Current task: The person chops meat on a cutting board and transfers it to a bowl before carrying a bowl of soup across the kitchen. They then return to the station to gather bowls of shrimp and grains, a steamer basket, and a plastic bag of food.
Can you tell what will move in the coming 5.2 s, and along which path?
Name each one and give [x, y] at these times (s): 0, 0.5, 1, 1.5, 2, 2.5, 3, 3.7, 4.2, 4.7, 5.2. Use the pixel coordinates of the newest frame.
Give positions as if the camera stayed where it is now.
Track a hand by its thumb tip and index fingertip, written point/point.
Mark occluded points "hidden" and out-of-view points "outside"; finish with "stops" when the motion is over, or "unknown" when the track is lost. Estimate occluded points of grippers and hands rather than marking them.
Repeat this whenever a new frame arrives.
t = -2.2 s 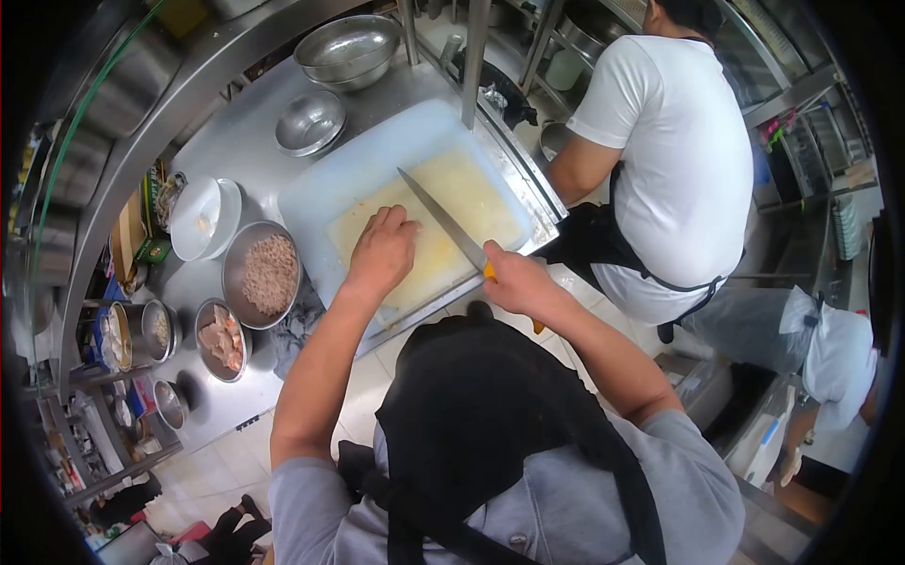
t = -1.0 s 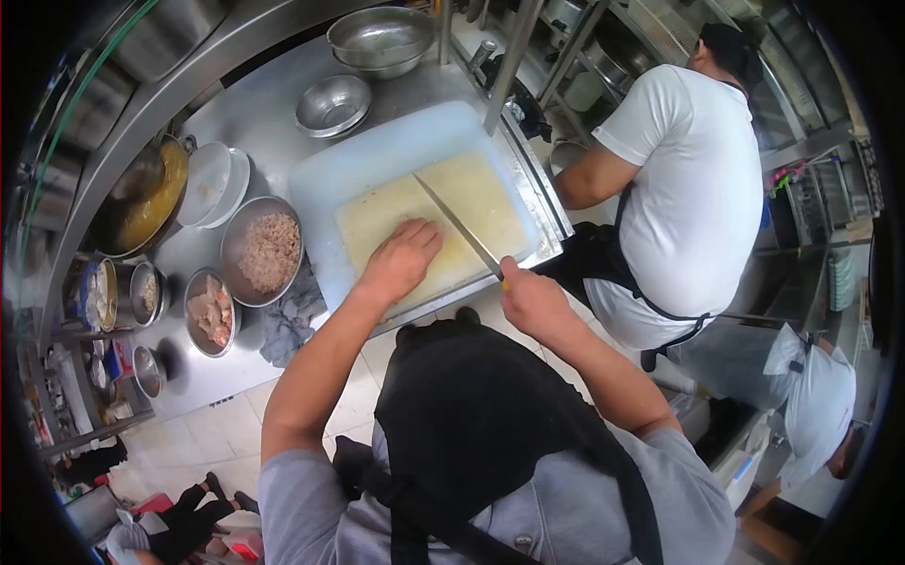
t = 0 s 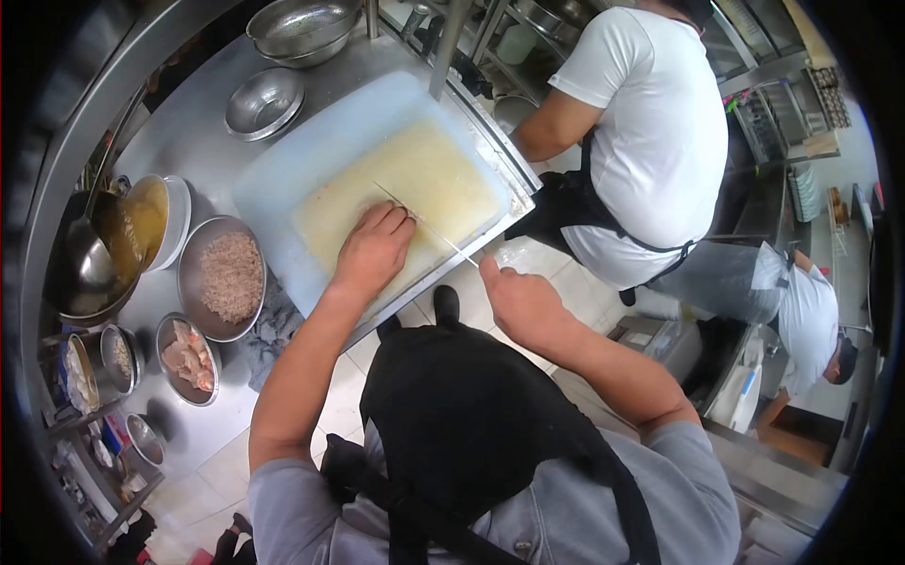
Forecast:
long knife with yellow handle: [447, 242] [444, 232] [448, 247] [427, 232] [444, 249] [426, 241] [434, 250] [426, 249] [411, 249] [418, 256] [407, 251]
left hand: [405, 238]/[411, 222] [403, 237]/[408, 222] [403, 235]/[405, 224] [403, 241]/[405, 231] [401, 235]/[402, 229] [398, 238]/[400, 232] [397, 240]/[397, 235] [369, 250]/[376, 233] [375, 247]/[380, 238] [371, 244]/[372, 239] [371, 250]/[371, 247]
right hand: [508, 301]/[499, 281] [506, 287]/[498, 266] [502, 296]/[495, 276] [483, 287]/[476, 267] [496, 292]/[489, 273] [481, 290]/[473, 271] [492, 300]/[485, 278] [475, 302]/[472, 278] [465, 302]/[461, 287] [478, 311]/[470, 288] [464, 304]/[455, 283]

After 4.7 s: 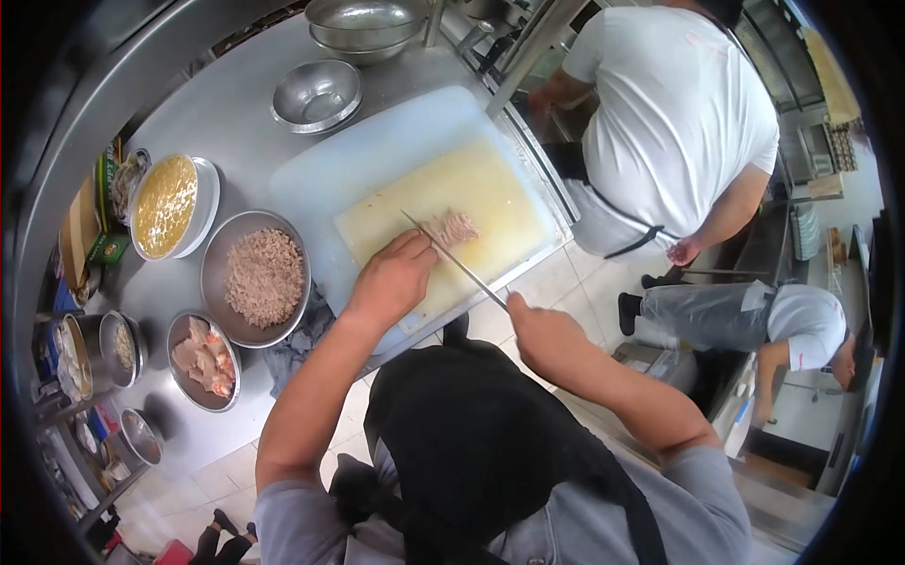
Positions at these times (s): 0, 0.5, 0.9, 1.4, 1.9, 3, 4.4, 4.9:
long knife with yellow handle: [472, 277] [457, 271] [455, 270] [461, 276] [471, 287] [452, 276] [488, 256] [484, 259]
small piece of pale meat: [445, 233] [444, 234] [443, 232] [441, 234] [439, 233] [464, 210] stops
larger piece of pale meat: hidden hidden hidden hidden hidden [190, 360] [221, 359] [444, 267]
left hand: [429, 261]/[431, 256] [427, 266]/[427, 263] [423, 268]/[424, 263] [423, 273]/[422, 268] [422, 274]/[424, 263] [184, 372]/[176, 358] [203, 356]/[201, 337] [447, 295]/[454, 277]
right hand: [528, 336]/[521, 313] [510, 327]/[503, 306] [505, 324]/[499, 303] [524, 326]/[513, 306] [533, 331]/[522, 313] [508, 329]/[505, 302] [521, 301]/[520, 280] [524, 310]/[519, 289]

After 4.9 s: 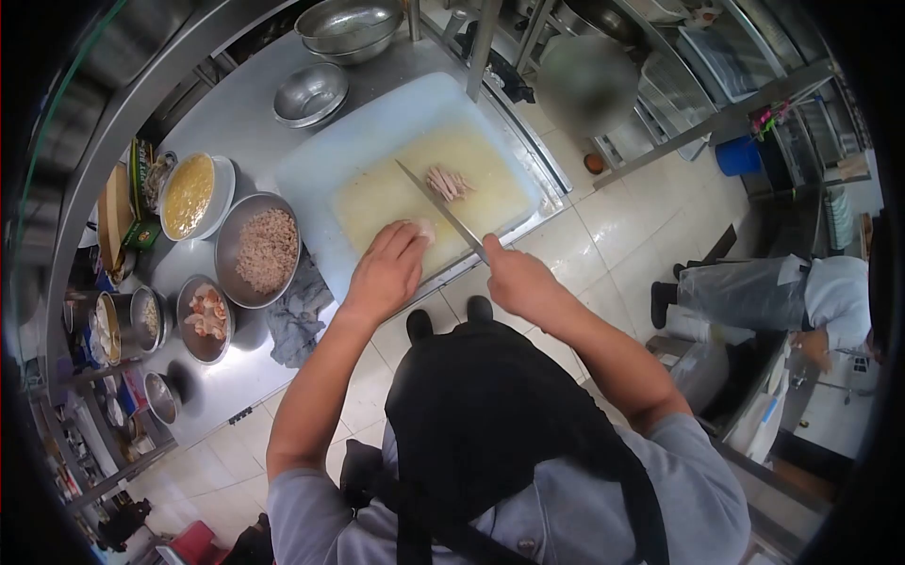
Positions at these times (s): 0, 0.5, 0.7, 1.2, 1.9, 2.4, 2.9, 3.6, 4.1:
long knife with yellow handle: [458, 226] [459, 236] [462, 242] [445, 231] [442, 230] [452, 241] [455, 248] [456, 254] [434, 238]
right hand: [501, 276]/[496, 256] [516, 289]/[508, 271] [512, 294]/[508, 276] [498, 283]/[493, 262] [497, 281]/[490, 261] [509, 286]/[499, 267] [511, 295]/[504, 275] [513, 302]/[504, 280] [496, 290]/[486, 266]

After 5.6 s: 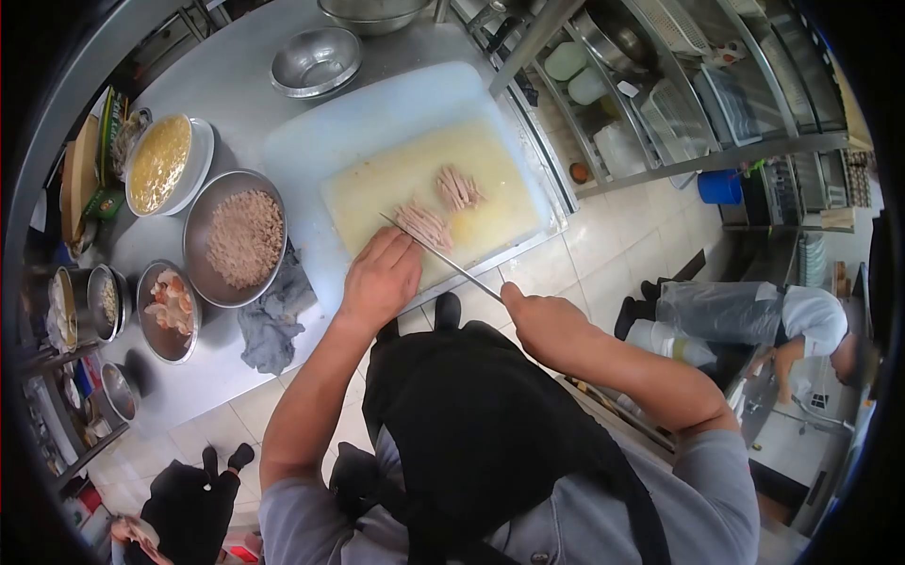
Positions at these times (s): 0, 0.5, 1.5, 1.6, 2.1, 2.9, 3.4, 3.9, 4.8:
long knife with yellow handle: [464, 274] [448, 262] [524, 232] [517, 234] [523, 229] [517, 238] [509, 235] [503, 237] [509, 232]
small piece of pale meat: [457, 188] [457, 188] [460, 192] [451, 196] [436, 186] [449, 192] [449, 200] [456, 196] [455, 195]
larger piece of pale meat: [421, 229] [426, 227] [454, 229] [455, 225] [455, 202] stops
left hand: [413, 262]/[418, 247] [411, 268]/[413, 256] [435, 223]/[477, 202] [439, 222]/[471, 196] [453, 214]/[453, 161] [471, 204]/[469, 184] [466, 207]/[465, 184] [469, 201]/[470, 196] [461, 209]/[463, 200]
right hand: [529, 329]/[520, 304] [501, 309]/[493, 290] [544, 296]/[550, 276] [537, 298]/[541, 275] [546, 285]/[546, 258] [539, 293]/[541, 265] [540, 290]/[537, 267] [533, 309]/[532, 284] [539, 287]/[539, 255]

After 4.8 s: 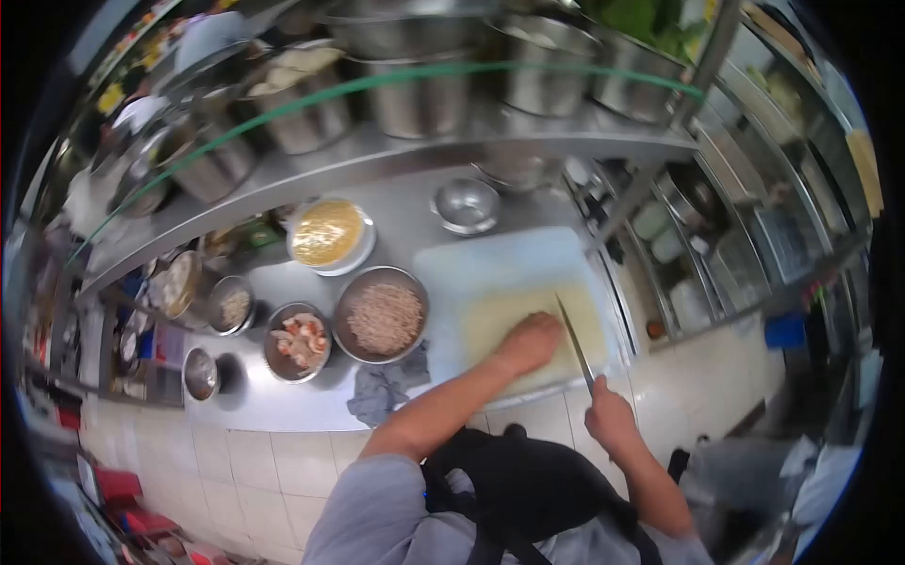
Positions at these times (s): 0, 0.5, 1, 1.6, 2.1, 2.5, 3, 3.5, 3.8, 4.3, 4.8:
long knife with yellow handle: [583, 363] [570, 354] [568, 361] [569, 357] [569, 374] [570, 368] [570, 359] [565, 355] [556, 362] stops
right hand: [597, 406]/[601, 383] [588, 401]/[589, 386] [583, 417]/[584, 398] [587, 410]/[587, 392] [586, 429]/[588, 412] [589, 421]/[591, 406] [586, 415]/[588, 399] [579, 408]/[582, 391] [572, 418]/[574, 405] [568, 411]/[572, 396] [567, 419]/[570, 405]

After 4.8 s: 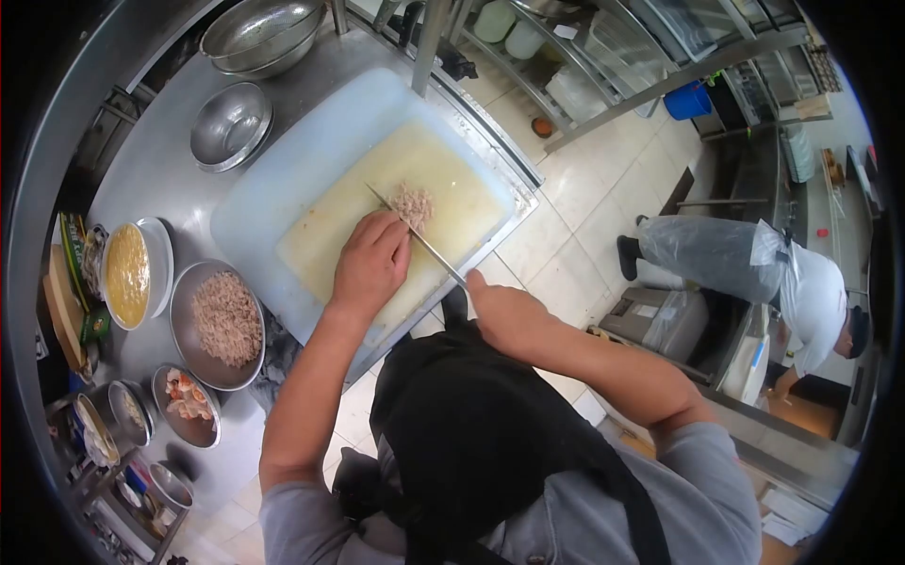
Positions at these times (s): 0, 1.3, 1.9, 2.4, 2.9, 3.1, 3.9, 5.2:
long knife with yellow handle: [437, 256] [435, 251] [432, 249] [451, 276] [444, 272] [449, 279] [452, 258] [429, 263]
larger piece of pale meat: [416, 212] [414, 213] [414, 214] [410, 218] [409, 218] [407, 220] stops
left hand: [405, 237]/[404, 229] [400, 244]/[400, 235] [401, 249]/[399, 240] [397, 248]/[396, 239] [395, 250]/[394, 240] [393, 250]/[392, 240] [388, 248]/[389, 241] [389, 258]/[388, 250]
right hand: [490, 315]/[485, 294] [494, 303]/[484, 280] [490, 300]/[480, 274] [514, 326]/[508, 308] [510, 323]/[504, 305] [512, 332]/[506, 313] [516, 314]/[510, 296] [491, 317]/[481, 291]

